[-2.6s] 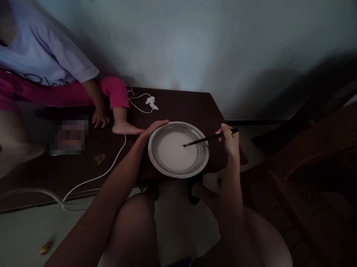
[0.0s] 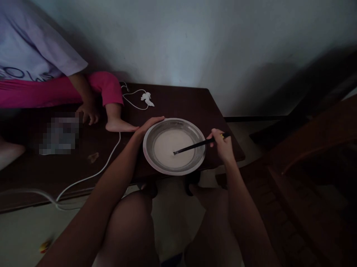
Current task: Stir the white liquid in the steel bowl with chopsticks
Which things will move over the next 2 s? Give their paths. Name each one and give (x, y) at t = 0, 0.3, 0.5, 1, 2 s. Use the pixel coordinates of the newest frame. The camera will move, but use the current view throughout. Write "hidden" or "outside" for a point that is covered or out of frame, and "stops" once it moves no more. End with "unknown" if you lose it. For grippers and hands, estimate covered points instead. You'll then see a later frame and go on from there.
black chopsticks: (202, 144) (205, 142) (198, 137) (208, 139) (195, 141)

